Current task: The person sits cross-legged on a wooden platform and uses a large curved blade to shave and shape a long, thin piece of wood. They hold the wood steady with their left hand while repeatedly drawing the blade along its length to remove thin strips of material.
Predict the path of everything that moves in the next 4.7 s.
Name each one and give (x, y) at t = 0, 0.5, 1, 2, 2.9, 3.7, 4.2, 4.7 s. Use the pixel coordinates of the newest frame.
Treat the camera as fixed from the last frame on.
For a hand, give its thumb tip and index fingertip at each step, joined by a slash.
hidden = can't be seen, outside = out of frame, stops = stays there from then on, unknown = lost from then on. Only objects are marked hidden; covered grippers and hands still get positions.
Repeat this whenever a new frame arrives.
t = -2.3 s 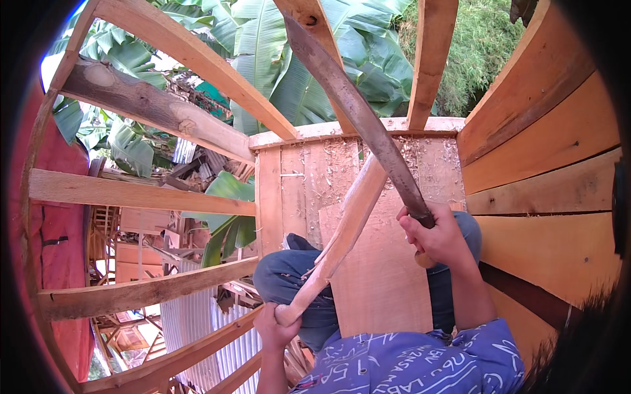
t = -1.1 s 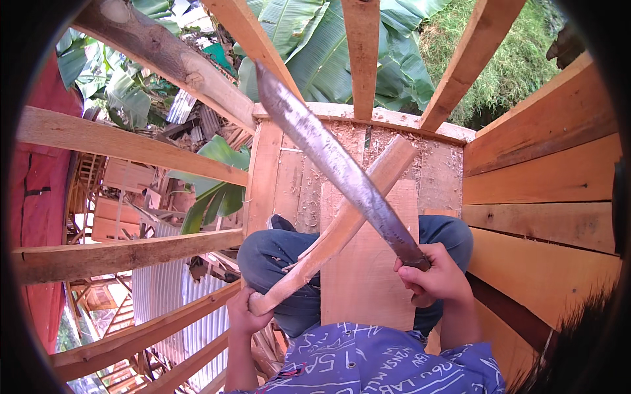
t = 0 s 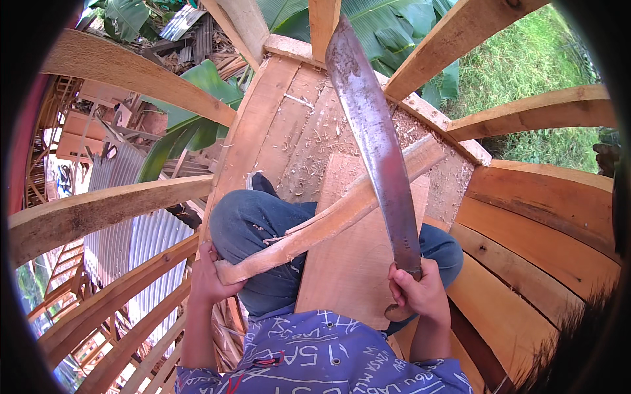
large curved machete: (383, 163) (309, 194) (405, 156) (365, 168) (435, 93) (390, 139) (406, 141) (466, 126)
long thin piece of wood: (335, 219) (337, 211) (336, 219) (327, 202) (314, 177) (297, 171) (306, 175) (317, 165)
left hand: (240, 279)/(214, 244) (241, 278)/(216, 245) (245, 280)/(215, 245) (243, 276)/(213, 244) (249, 271)/(216, 243) (247, 266)/(215, 240) (248, 267)/(218, 239) (268, 291)/(257, 274)
right hand: (395, 269)/(393, 280) (366, 289)/(371, 293) (401, 260)/(400, 276) (377, 276)/(382, 287) (423, 163)/(420, 176) (404, 190)/(417, 199) (413, 198)/(419, 207) (426, 230)/(427, 238)

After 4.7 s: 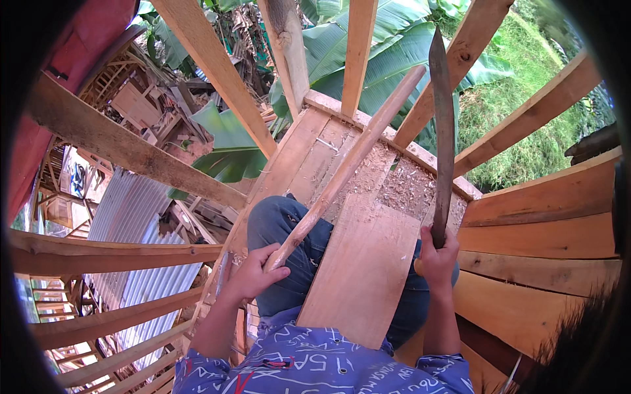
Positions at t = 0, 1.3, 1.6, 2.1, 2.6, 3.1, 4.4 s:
large curved machete: (445, 146) (339, 222) (420, 139) (340, 213) (499, 154) (355, 206) (360, 212)
long thin piece of wood: (343, 174) (391, 195) (359, 194) (394, 201) (349, 200) (390, 204) (378, 214)
left hand: (291, 273)/(283, 261) (326, 296)/(314, 277) (303, 300)/(290, 287) (329, 296)/(315, 277) (296, 301)/(286, 289) (316, 299)/(305, 283) (299, 307)/(286, 292)
right hand: (423, 227)/(425, 237) (430, 223)/(437, 235) (466, 210)/(469, 223) (432, 227)/(438, 240) (477, 228)/(478, 237) (440, 230)/(444, 242) (439, 239)/(444, 249)

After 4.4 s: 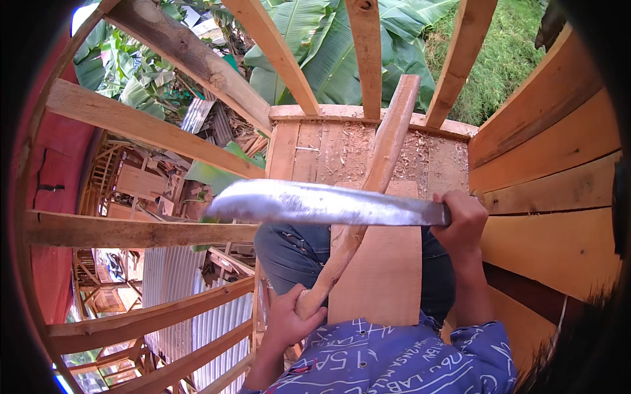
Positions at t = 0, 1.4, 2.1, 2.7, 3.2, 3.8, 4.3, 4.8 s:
large curved machete: (343, 207) (419, 117) (370, 132) (323, 207) (350, 205) (328, 198) (401, 124) (342, 190)
long thin piece of wood: (367, 199) (361, 195) (337, 225) (343, 237) (353, 242) (349, 237) stops
left hand: (324, 310)/(310, 300) (326, 297)/(308, 288) (294, 299)/(276, 298) (294, 310)/(286, 303) (299, 309)/(289, 300) (301, 312)/(290, 303) (301, 312)/(292, 305) (302, 313)/(294, 305)
right hand: (432, 199)/(440, 207) (452, 188)/(460, 197) (420, 205)/(428, 212) (395, 207)/(403, 210) (418, 188)/(426, 194) (407, 192)/(411, 190) (455, 168)/(459, 165) (414, 186)/(415, 183)

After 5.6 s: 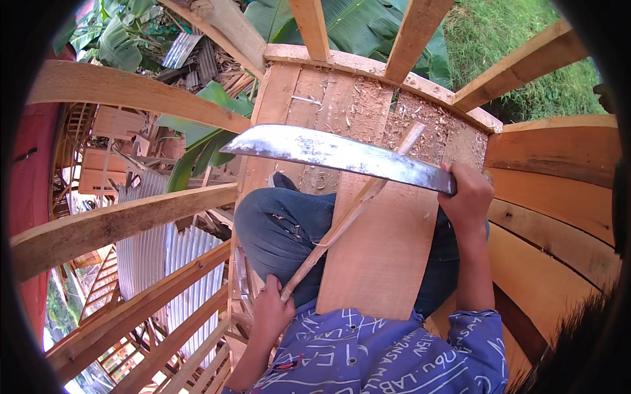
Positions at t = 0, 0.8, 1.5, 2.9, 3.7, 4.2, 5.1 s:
large curved machete: (357, 158) (365, 136) (366, 167) (389, 126) (391, 124) (371, 148) (374, 132)
long thin piece of wood: (352, 214) (358, 212) (364, 212) (358, 209) (344, 203) (340, 204) (341, 196)
right hand: (444, 173)/(452, 179) (450, 176)/(456, 179) (461, 183)/(463, 179) (458, 175)/(460, 173) (456, 173)/(459, 177) (448, 173)/(454, 181) (446, 172)/(452, 179)

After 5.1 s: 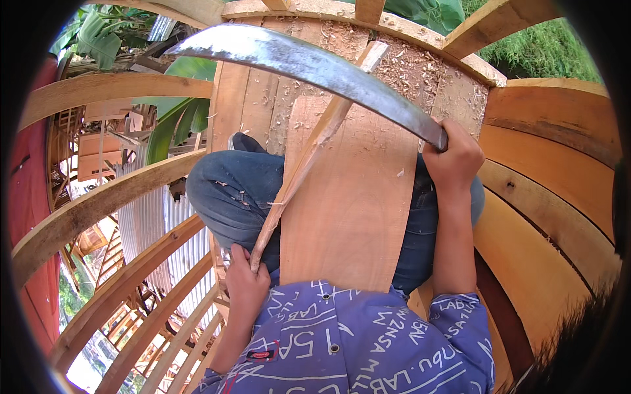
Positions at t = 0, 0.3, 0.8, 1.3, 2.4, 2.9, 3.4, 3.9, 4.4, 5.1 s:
large curved machete: (335, 77) (347, 72) (374, 54) (364, 53) (323, 122) (347, 73) (353, 67) (325, 118) (334, 72) (315, 115)
right hand: (430, 125)/(439, 133) (435, 122)/(440, 125) (446, 124)/(450, 125) (443, 123)/(447, 126) (429, 125)/(434, 128) (436, 122)/(441, 128) (439, 122)/(444, 131) (424, 122)/(433, 133) (431, 124)/(437, 129) (419, 119)/(427, 128)

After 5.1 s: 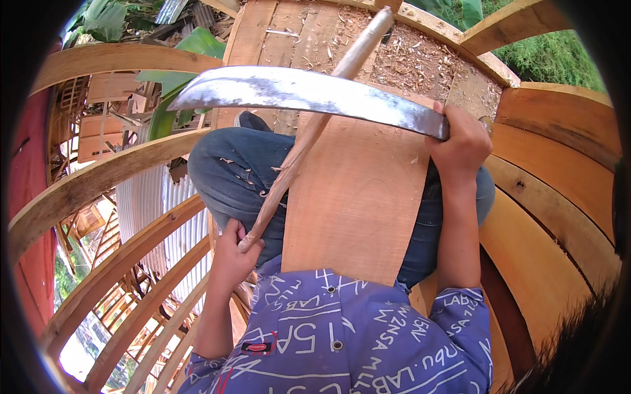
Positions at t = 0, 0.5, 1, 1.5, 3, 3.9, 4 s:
large curved machete: (330, 96) (323, 110) (340, 83) (400, 45) (399, 36) (368, 45) (354, 62)
right hand: (437, 109)/(444, 119) (435, 116)/(443, 126) (447, 109)/(452, 117) (456, 114)/(462, 112) (466, 119)/(469, 110) (453, 114)/(456, 115) (454, 114)/(457, 114)

